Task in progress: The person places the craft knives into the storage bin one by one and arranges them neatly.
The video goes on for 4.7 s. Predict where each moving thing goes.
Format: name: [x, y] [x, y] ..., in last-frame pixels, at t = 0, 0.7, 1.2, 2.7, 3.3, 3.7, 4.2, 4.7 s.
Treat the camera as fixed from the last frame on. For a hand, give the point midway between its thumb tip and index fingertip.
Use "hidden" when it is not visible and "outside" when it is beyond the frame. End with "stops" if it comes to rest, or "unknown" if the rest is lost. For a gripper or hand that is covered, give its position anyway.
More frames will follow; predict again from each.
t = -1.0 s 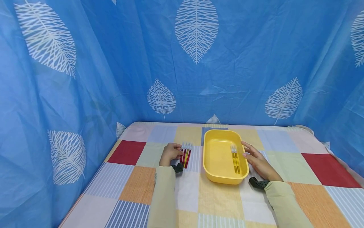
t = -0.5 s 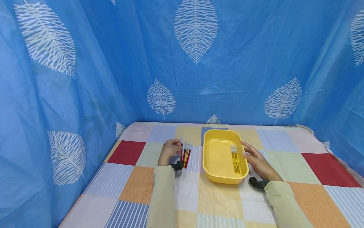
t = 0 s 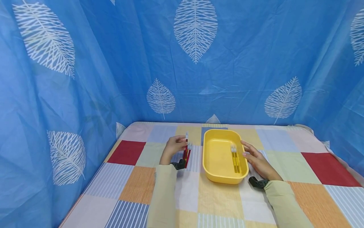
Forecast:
red craft knife with clear cap: [187, 145] [193, 144] [195, 142] [202, 143] [208, 145] [212, 144] [220, 143] [227, 147]
left hand: [188, 140] [194, 138] [196, 136] [204, 136] [210, 139] [215, 138] [223, 137] [229, 142]

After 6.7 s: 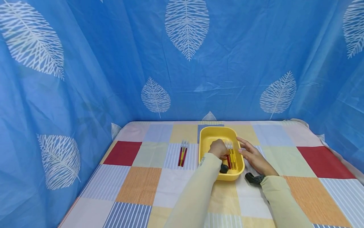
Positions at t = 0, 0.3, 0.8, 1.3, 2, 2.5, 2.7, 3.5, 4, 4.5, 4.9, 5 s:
left hand: [229, 153] [228, 152] [229, 144] [229, 138] [220, 134] [209, 130] [204, 130] [192, 131] [186, 132] [181, 136] [180, 141] [180, 143]

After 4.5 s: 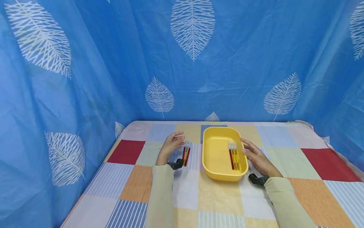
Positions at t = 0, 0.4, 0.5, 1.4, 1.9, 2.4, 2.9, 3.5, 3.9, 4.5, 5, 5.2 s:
red craft knife with clear cap: [184, 153] [184, 153] [184, 153] [184, 154] [183, 153] [182, 152] [183, 148] [186, 146] [187, 144] [192, 144] [199, 144] [201, 145]
left hand: [185, 136] [183, 141] [183, 143] [186, 149] [185, 149] [184, 147] [184, 144] [187, 140] [189, 138] [194, 137] [201, 138] [203, 139]

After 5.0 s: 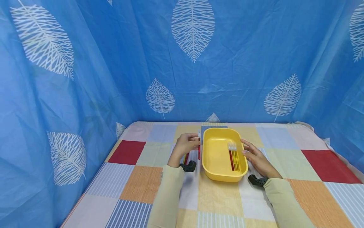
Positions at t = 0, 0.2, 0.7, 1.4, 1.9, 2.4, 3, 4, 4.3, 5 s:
red craft knife with clear cap: [199, 145] [201, 146] [206, 147] [215, 145] [222, 145] [225, 149] [227, 154] [228, 158] stops
left hand: [201, 139] [203, 140] [208, 141] [217, 139] [224, 139] [227, 142] [229, 151] [230, 155] [228, 150] [230, 141]

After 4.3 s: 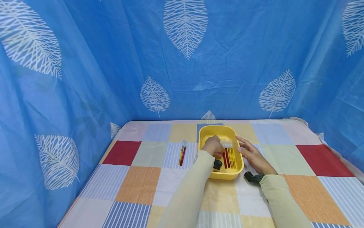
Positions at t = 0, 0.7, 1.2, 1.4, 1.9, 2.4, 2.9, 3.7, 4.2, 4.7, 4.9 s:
left hand: [224, 147] [225, 138] [219, 134] [214, 132] [202, 128] [194, 130] [188, 132] [183, 141] [183, 147] stops

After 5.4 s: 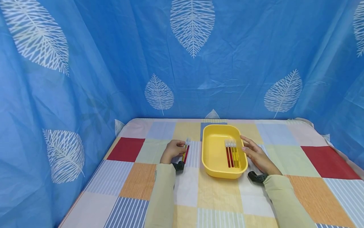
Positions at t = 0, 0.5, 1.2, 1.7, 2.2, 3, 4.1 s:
gold craft knife with clear cap: [184, 151] [183, 150] [183, 144] [184, 139] [189, 136] [200, 134] [221, 135]
left hand: [187, 147] [185, 145] [184, 139] [185, 134] [190, 131] [201, 130] [222, 131]

